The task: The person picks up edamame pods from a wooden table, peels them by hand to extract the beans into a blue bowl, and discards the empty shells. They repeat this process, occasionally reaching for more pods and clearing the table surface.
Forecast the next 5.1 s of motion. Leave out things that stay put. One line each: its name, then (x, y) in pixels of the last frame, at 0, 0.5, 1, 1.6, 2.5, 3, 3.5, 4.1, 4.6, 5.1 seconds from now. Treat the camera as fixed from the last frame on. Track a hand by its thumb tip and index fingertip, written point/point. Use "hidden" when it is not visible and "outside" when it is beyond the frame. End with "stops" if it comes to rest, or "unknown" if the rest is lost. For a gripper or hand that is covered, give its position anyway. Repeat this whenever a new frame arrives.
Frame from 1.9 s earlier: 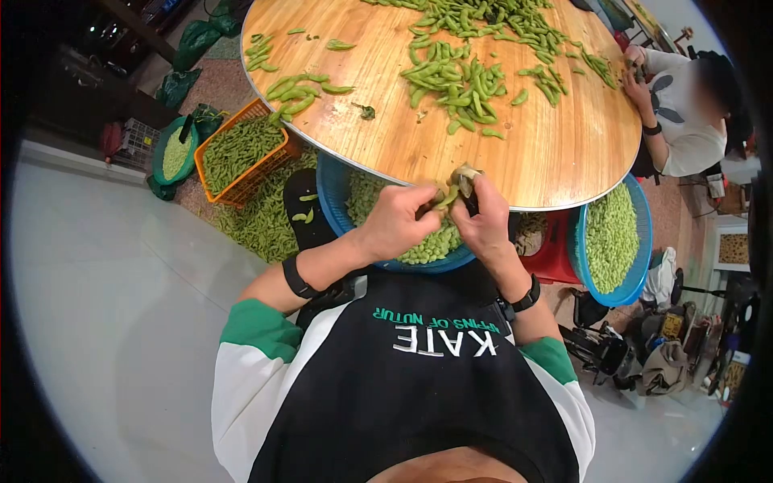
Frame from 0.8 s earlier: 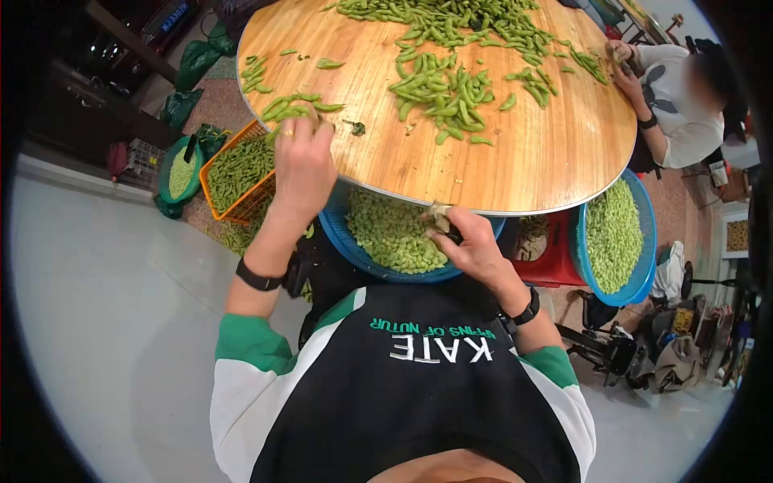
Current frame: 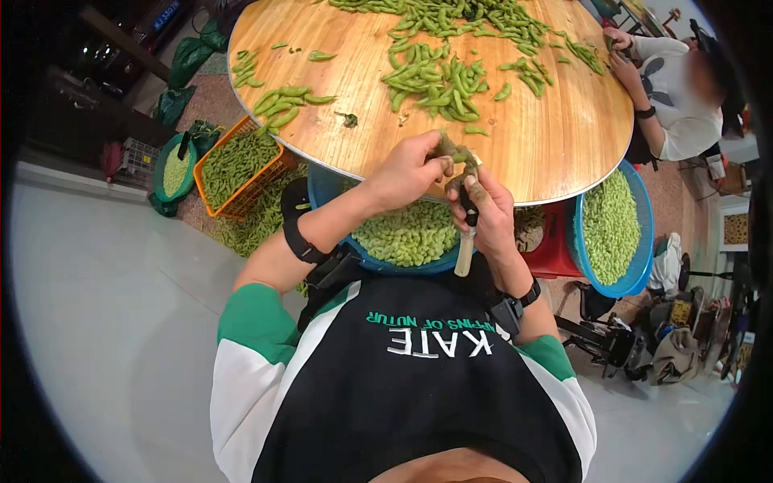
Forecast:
small knife with black and cream handle: (469, 226) (457, 228) (447, 214) (431, 226) (472, 205) (477, 202) (482, 207) (472, 216) (472, 222) (465, 223)
green edamame pod: (455, 157) (438, 168) (422, 196) (309, 154) hidden hidden hidden hidden hidden hidden
green edamame pod: hidden hidden hidden hidden hidden hidden hidden (460, 154) (453, 167) (445, 170)
left hand: (447, 161)/(447, 161) (431, 172)/(432, 174) (416, 193)/(418, 195) (298, 160)/(301, 150) (347, 294)/(364, 283) (338, 290)/(356, 278) (436, 109)/(441, 99) (460, 159)/(459, 152) (447, 172)/(448, 171) (436, 176)/(436, 179)
right hand: (474, 178)/(459, 171) (453, 190)/(438, 174) (427, 211)/(428, 180) (419, 225)/(411, 206) (466, 178)/(464, 163) (468, 183)/(465, 167) (477, 177)/(471, 151) (471, 174)/(456, 159) (469, 184)/(451, 174) (459, 189)/(448, 166)

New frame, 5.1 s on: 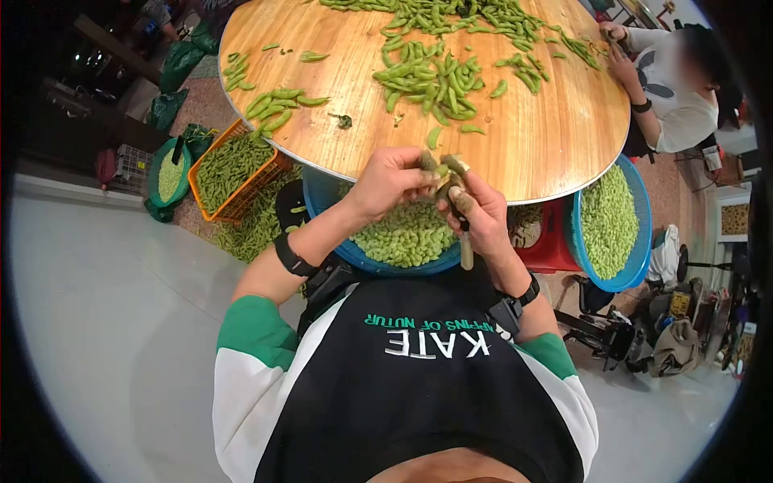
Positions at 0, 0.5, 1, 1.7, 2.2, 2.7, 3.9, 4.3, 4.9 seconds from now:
small knife with black and cream handle: (464, 225) (488, 202) (489, 201) (472, 213) (467, 224) (466, 221) (457, 217) (449, 223) (463, 232)
green edamame pod: hidden hidden (465, 99) (456, 148) (448, 158) (447, 158) (431, 219) (370, 160) (302, 111)
left hand: (433, 178)/(433, 180) (366, 110)/(374, 97) (460, 106)/(464, 98) (446, 155)/(447, 150) (438, 166)/(431, 153) (440, 172)/(447, 179) (414, 227)/(425, 211) (364, 178)/(360, 171) (370, 106)/(365, 98)
right hand: (457, 190)/(445, 167) (487, 159)/(478, 143) (494, 157)/(483, 138) (473, 166)/(455, 154) (470, 173)/(457, 170) (458, 179)/(448, 173) (444, 214)/(447, 199) (438, 219)/(442, 204) (450, 202)/(439, 177)

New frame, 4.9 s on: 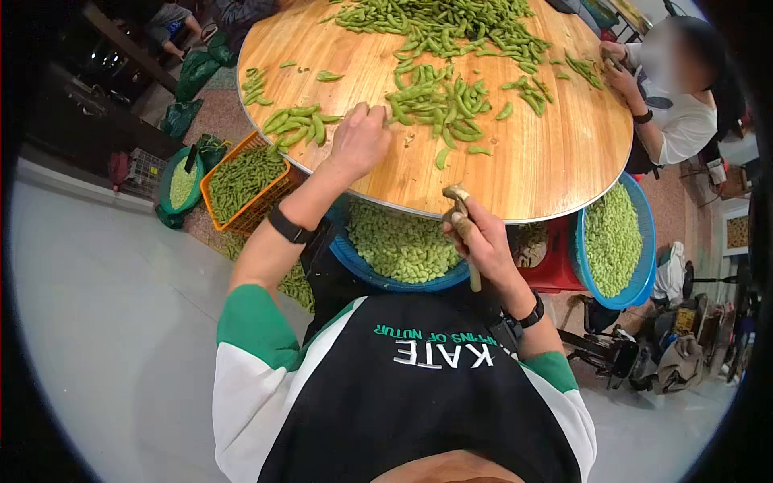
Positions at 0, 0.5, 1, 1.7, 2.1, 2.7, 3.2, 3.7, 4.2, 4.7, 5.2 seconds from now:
small knife with black and cream handle: (467, 248) (468, 240) (472, 247) (468, 250) (471, 222) (464, 222) (477, 227) (456, 240) (475, 245) (468, 246) (471, 251)
green edamame pod: hidden (452, 173) (453, 182) (453, 181) (453, 187) (440, 212) (446, 229) (326, 113) stops
short green edamame pod: (441, 158) (441, 158) (441, 158) (441, 158) (441, 158) (441, 158) (441, 158) (441, 158) (452, 172) (453, 188) (458, 195)
left hand: (383, 126)/(378, 119) (442, 175)/(443, 180) (439, 174)/(446, 181) (443, 187)/(448, 187) (438, 199)/(431, 202) (433, 220)/(430, 214) (436, 241)/(438, 225) (382, 149)/(398, 139) (449, 181)/(450, 178) (446, 187)/(448, 187) (449, 194)/(450, 197)
right hand: (456, 219)/(446, 195) (469, 193)/(452, 182) (475, 195)/(460, 195) (469, 197)/(456, 195) (456, 199)/(463, 171) (451, 215)/(455, 202) (463, 221)/(467, 207) (436, 240)/(436, 228) (476, 203)/(465, 188) (464, 208)/(450, 195) (467, 210)/(456, 195)

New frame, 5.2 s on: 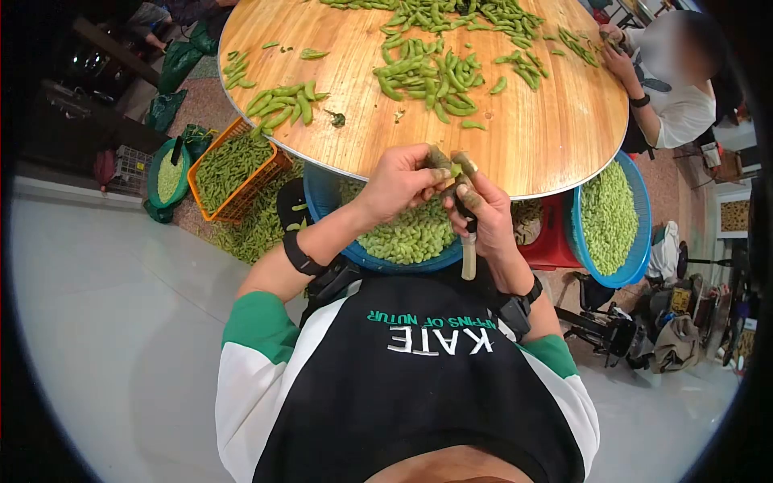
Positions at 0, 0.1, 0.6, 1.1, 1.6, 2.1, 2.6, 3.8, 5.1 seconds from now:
small knife with black and cream handle: (469, 229) (480, 222) (500, 215) (493, 218) (484, 223) (473, 231) (467, 226) (452, 216) (458, 226)
short green edamame pod: (453, 171) (440, 162) hidden hidden hidden hidden hidden hidden hidden
slim green edamame pod: (472, 124) (472, 124) (478, 127) (473, 159) (466, 169) (460, 173) (445, 181) hidden hidden
left hand: (444, 170)/(445, 174) (431, 168)/(431, 168) (471, 131)/(468, 126) (466, 158)/(471, 147) (463, 180)/(470, 170) (453, 178)/(451, 177) (432, 173)/(435, 175) (339, 115)/(350, 108) (425, 166)/(436, 160)
right hand: (463, 187)/(451, 171) (477, 180)/(471, 158) (495, 172)/(492, 157) (495, 173)/(486, 162) (489, 178)/(474, 159) (473, 191)/(456, 179) (451, 194)/(440, 177) (443, 184)/(431, 170) (459, 178)/(442, 168)

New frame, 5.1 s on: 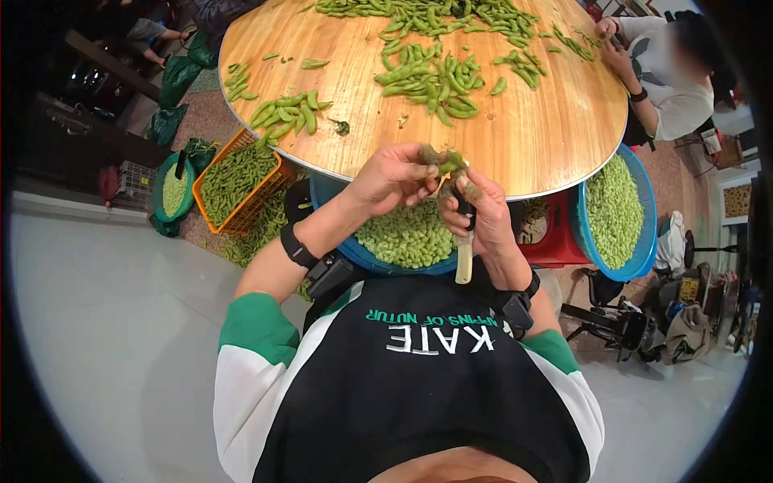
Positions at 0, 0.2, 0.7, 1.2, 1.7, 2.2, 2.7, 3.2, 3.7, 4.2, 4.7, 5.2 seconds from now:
small knife with black and cream handle: (466, 227) (470, 232) (465, 239) (470, 214) (463, 203) (480, 206) (454, 226) (480, 221) (466, 222) (463, 222) (468, 232) (469, 238)
green edamame pod: (448, 165) (450, 166) (450, 165) (449, 166) (446, 186) (450, 200) hidden hidden hidden hidden hidden hidden
green edamame pod: hidden hidden hidden hidden hidden hidden hidden (432, 99) (450, 159) (450, 163) (452, 174) (453, 178)
left hand: (431, 169)/(441, 163) (430, 167)/(446, 161) (439, 178)/(438, 173) (435, 181)/(432, 187) (434, 193)/(435, 191) (435, 208)/(441, 194) (363, 125)/(362, 119) (430, 107)/(426, 96) (449, 168)/(452, 162) (448, 172)/(448, 169) (440, 182)/(438, 177) (441, 185)/(429, 181)
right hand: (465, 179)/(448, 171) (468, 175)/(457, 177) (465, 182)/(443, 163) (450, 182)/(453, 164) (449, 194)/(455, 178) (466, 198)/(469, 186) (432, 227)/(441, 216) (476, 183)/(466, 164) (468, 179)/(451, 159) (464, 182)/(448, 167) (467, 187)/(452, 174) (471, 192)/(455, 185)

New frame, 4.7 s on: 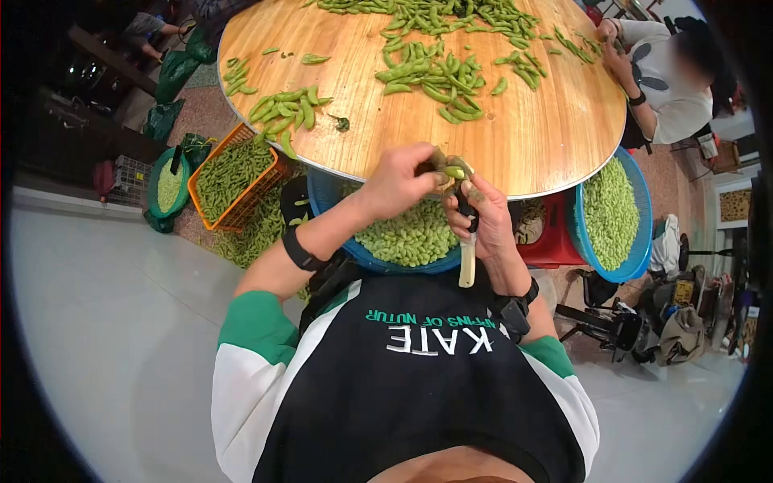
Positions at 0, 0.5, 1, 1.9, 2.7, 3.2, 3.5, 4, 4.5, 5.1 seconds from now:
small knife with black and cream handle: (469, 231) (470, 237) (470, 231) (474, 235) (484, 213) (469, 215) (469, 209) (493, 173) (485, 193) (473, 219)
green edamame pod: (453, 173) (454, 176) (459, 172) (451, 191) (441, 172) (442, 190) (442, 195) (432, 180) hidden hidden
left hand: (441, 180)/(439, 175) (442, 183)/(431, 179) (446, 163)/(455, 173) (445, 191)/(458, 177) (453, 183)/(456, 166) (442, 177)/(441, 168) (444, 178)/(442, 171) (427, 177)/(433, 168) (279, 137)/(286, 126) (393, 97)/(395, 92)
right hand: (468, 186)/(453, 172) (473, 191)/(457, 183) (474, 189)/(455, 174) (462, 210)/(446, 189) (462, 197)/(468, 175) (448, 203)/(452, 196) (451, 203)/(461, 197) (477, 172)/(483, 158) (477, 135)/(483, 126) (451, 191)/(444, 166)

